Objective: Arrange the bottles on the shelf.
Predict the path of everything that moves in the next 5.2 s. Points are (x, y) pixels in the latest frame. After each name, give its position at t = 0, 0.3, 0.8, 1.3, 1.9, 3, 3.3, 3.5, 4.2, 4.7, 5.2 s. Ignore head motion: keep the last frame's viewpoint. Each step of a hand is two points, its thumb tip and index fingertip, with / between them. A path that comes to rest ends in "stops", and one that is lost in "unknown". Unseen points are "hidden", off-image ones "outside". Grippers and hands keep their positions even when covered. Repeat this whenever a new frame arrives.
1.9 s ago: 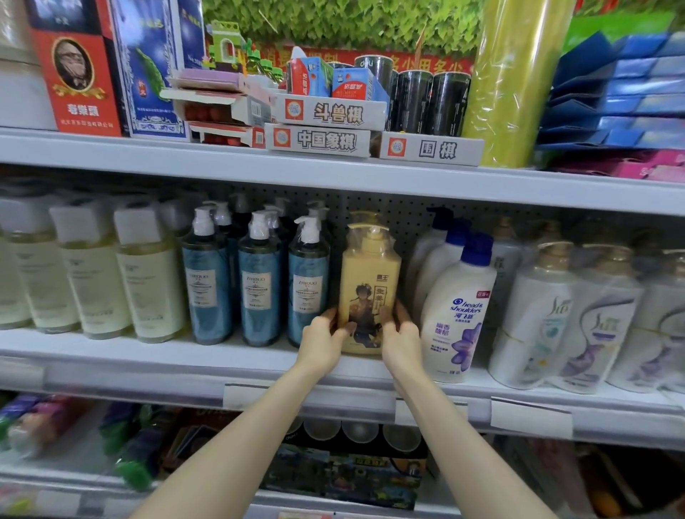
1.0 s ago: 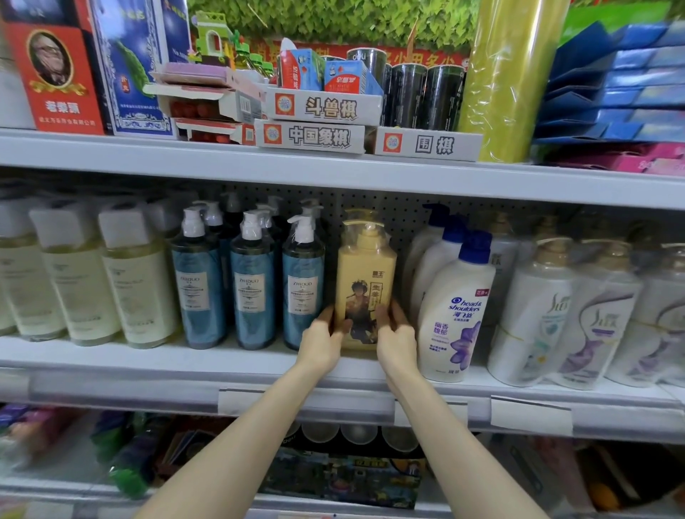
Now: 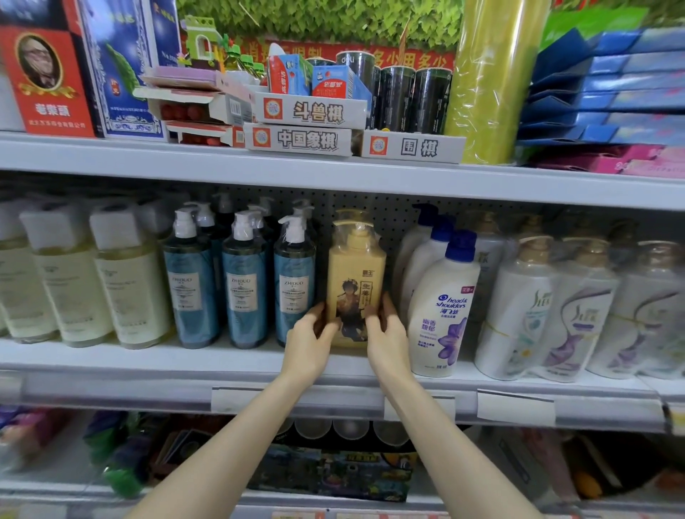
white Head & Shoulders bottle with blue pump: (442, 308) (442, 308) (442, 308) (441, 310) (440, 306) (433, 297) (432, 295) stops
left hand: (335, 317)/(323, 299) (345, 312)/(342, 304) (418, 330)/(394, 305) (436, 336)/(396, 305) (433, 328)/(424, 311) (422, 322)/(410, 298) (423, 318)/(410, 297) stops
right hand: (372, 306)/(386, 287) (384, 304)/(394, 286) (472, 322)/(475, 306) (459, 318)/(474, 300) (452, 313)/(454, 303) (448, 304)/(442, 292) (446, 302)/(441, 292) (446, 301)/(442, 291) (442, 299)/(435, 290) stops

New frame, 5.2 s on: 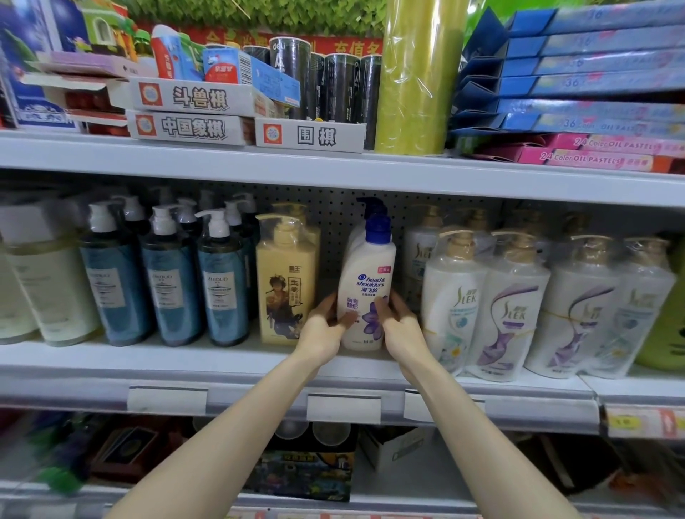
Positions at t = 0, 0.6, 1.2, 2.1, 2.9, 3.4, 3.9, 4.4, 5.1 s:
twin pack of white Slek pump bottles: (484, 311) (484, 311) (484, 311) (484, 311) (470, 305) (465, 300) (464, 298) stops
left hand: (354, 311)/(346, 291) (353, 314)/(339, 293) (383, 324)/(363, 299) (473, 338)/(410, 304) (456, 331)/(423, 310) (452, 328)/(422, 304) (451, 323)/(426, 299) (450, 317)/(425, 297) (447, 320)/(421, 296)
right hand: (376, 296)/(374, 286) (381, 304)/(387, 285) (419, 325)/(419, 310) (531, 330)/(550, 309) (512, 310)/(522, 294) (509, 309)/(520, 291) (508, 308)/(519, 289) stops

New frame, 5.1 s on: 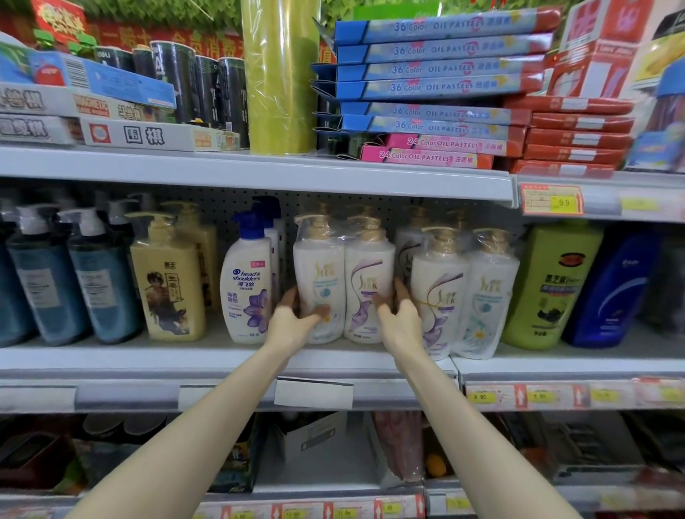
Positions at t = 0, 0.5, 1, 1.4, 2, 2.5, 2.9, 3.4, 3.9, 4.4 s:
twin pack of white Slek pump bottles: (463, 296) (463, 296) (463, 296) (460, 299) (454, 292) (449, 287) (447, 286) (448, 286) stops
left hand: (325, 310)/(309, 289) (356, 308)/(327, 291) (440, 316)/(407, 293) (446, 318)/(411, 294) (437, 314)/(420, 296) (429, 313)/(410, 294) (427, 311)/(408, 294) (436, 314)/(413, 296) (429, 315)/(407, 295) (439, 314)/(410, 297)
right hand: (378, 296)/(396, 274) (423, 302)/(427, 288) (505, 302)/(514, 284) (493, 298)/(513, 276) (483, 295)/(492, 275) (479, 292)/(485, 275) (477, 291)/(483, 274) (473, 305)/(482, 291) (475, 309)/(486, 292) (477, 311)/(489, 290)

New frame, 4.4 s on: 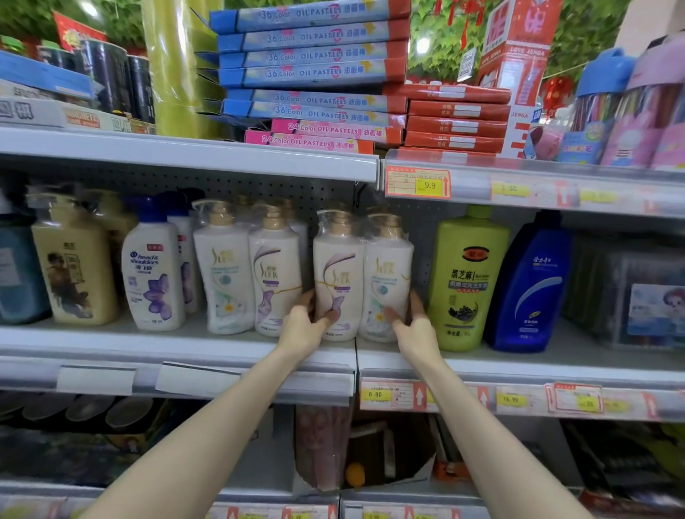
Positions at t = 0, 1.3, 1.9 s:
left hand: (343, 307)/(324, 291) (228, 306)/(212, 284) (227, 306)/(212, 281)
right hand: (385, 306)/(407, 287) (272, 307)/(303, 292) (276, 307)/(307, 285)

